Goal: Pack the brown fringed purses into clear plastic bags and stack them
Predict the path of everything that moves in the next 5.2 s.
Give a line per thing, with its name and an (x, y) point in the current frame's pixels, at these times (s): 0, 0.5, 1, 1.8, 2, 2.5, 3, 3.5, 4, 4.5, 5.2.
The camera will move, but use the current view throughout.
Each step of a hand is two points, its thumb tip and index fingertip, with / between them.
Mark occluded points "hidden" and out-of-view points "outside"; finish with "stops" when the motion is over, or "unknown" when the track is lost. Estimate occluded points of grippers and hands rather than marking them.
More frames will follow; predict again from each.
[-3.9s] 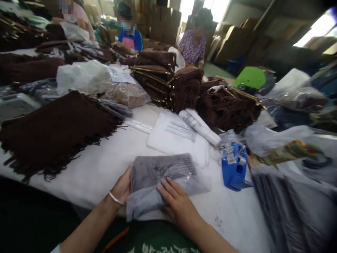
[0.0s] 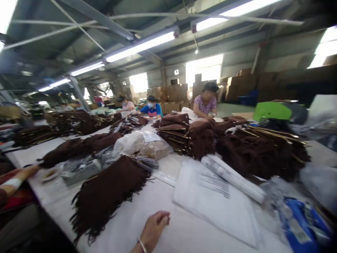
brown fringed purse: (111, 190) (112, 188) (161, 228) (189, 207) (194, 239) (196, 218) (218, 220) (213, 210) outside outside outside
left hand: (168, 215)/(169, 215) (116, 176)/(111, 173) (176, 239)/(183, 221) (185, 223)/(181, 211) outside (187, 238)/(188, 223) (177, 199)/(183, 190) (172, 217)/(186, 209) outside outside outside

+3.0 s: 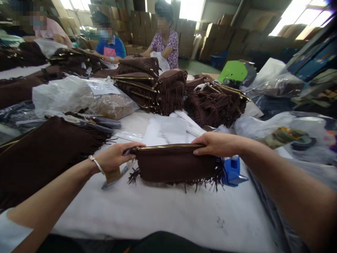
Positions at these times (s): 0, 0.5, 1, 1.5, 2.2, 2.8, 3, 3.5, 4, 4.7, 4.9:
brown fringed purse: (176, 164) (173, 157) (176, 190) (168, 188) (173, 196) (174, 198) (173, 197) (173, 193) (171, 195) (165, 193) (165, 193)
left hand: (136, 156)/(145, 146) (130, 173)/(145, 163) (130, 214)/(143, 200) (121, 207)/(122, 212) (128, 218)/(125, 226) (130, 218)/(129, 224) (125, 216)/(127, 221) (122, 214)/(121, 214) (126, 205)/(126, 210) (128, 183)/(128, 192) (135, 183)/(137, 191)
right hand: (196, 154)/(192, 157) (210, 183)/(194, 171) (169, 221)/(159, 204) (150, 212)/(143, 202) (135, 224)/(137, 221) (135, 242)/(136, 217) (141, 225)/(135, 217) (151, 226)/(142, 204) (130, 205)/(129, 205) (155, 192)/(152, 190) (161, 188)/(158, 186)

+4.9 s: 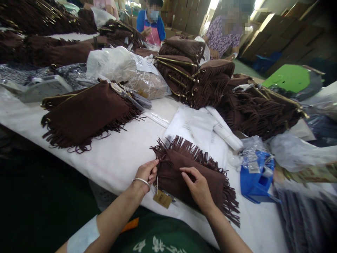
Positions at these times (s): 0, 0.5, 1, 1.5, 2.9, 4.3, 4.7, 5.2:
brown fringed purse: (192, 179) (194, 177) (193, 174) (193, 178) (197, 184) (198, 191) (199, 189) (199, 185)
left hand: (160, 161)/(159, 168) (157, 169)/(156, 174) (158, 145)/(154, 154) (155, 148)/(156, 149) (120, 188)/(119, 188) (142, 211)/(141, 218) (179, 216)/(181, 222) (163, 215)/(164, 209)
right hand: (185, 173)/(182, 171) (164, 159)/(163, 149) (158, 153)/(162, 138) (177, 163)/(174, 162) (165, 176)/(165, 176) (172, 183)/(172, 174) (175, 194)/(166, 181) (174, 206)/(172, 197)

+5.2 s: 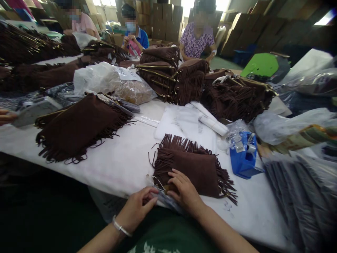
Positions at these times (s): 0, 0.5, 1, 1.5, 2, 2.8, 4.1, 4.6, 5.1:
brown fringed purse: (190, 171) (188, 170) (189, 169) (192, 165) (185, 165) (190, 168) (192, 159) (191, 167) (189, 164)
left hand: (160, 202)/(161, 198) (157, 195)/(159, 191) (155, 159)/(154, 168) (170, 176)/(173, 170) (204, 187)/(214, 185) (211, 205)/(222, 209) (190, 140)/(193, 145) (183, 183)/(192, 185) (200, 143)/(203, 144)
right hand: (170, 194)/(167, 185) (172, 179)/(169, 167) (168, 198)/(162, 180) (179, 199)/(172, 183) (230, 204)/(219, 201) (215, 177)/(213, 163) (208, 146)/(198, 149) (213, 179)/(201, 173) (193, 171)/(190, 158)

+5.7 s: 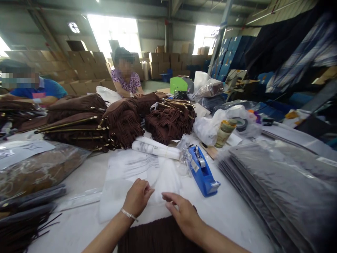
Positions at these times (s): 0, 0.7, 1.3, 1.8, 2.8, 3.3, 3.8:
brown fringed purse: (155, 238) (155, 238) (155, 238) (155, 238) (155, 238) outside outside
clear plastic bag with printed text: (141, 181) (142, 183) (148, 180) (146, 182) (151, 213) (154, 249) outside
left hand: (152, 189)/(148, 193) (141, 177)/(141, 179) (118, 201)/(120, 203) (116, 222)/(121, 215) outside outside outside
right hand: (166, 205)/(162, 197) (165, 189)/(166, 196) (183, 181)/(177, 175) (190, 187)/(189, 175) (200, 225)/(197, 229) outside unknown

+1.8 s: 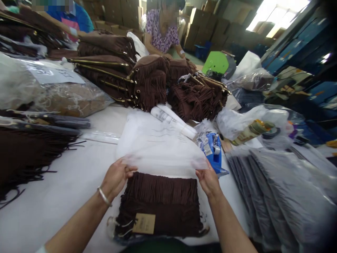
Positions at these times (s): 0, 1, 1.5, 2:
brown fringed purse: (160, 206) (160, 206) (157, 216) (152, 234)
clear plastic bag with printed text: (161, 144) (158, 168) (157, 192) (152, 215)
left hand: (132, 162)/(136, 159) (120, 194)/(126, 199) (106, 230)/(121, 231) outside
right hand: (201, 163)/(201, 153) (197, 192)/(191, 194) (196, 215)/(188, 212) unknown

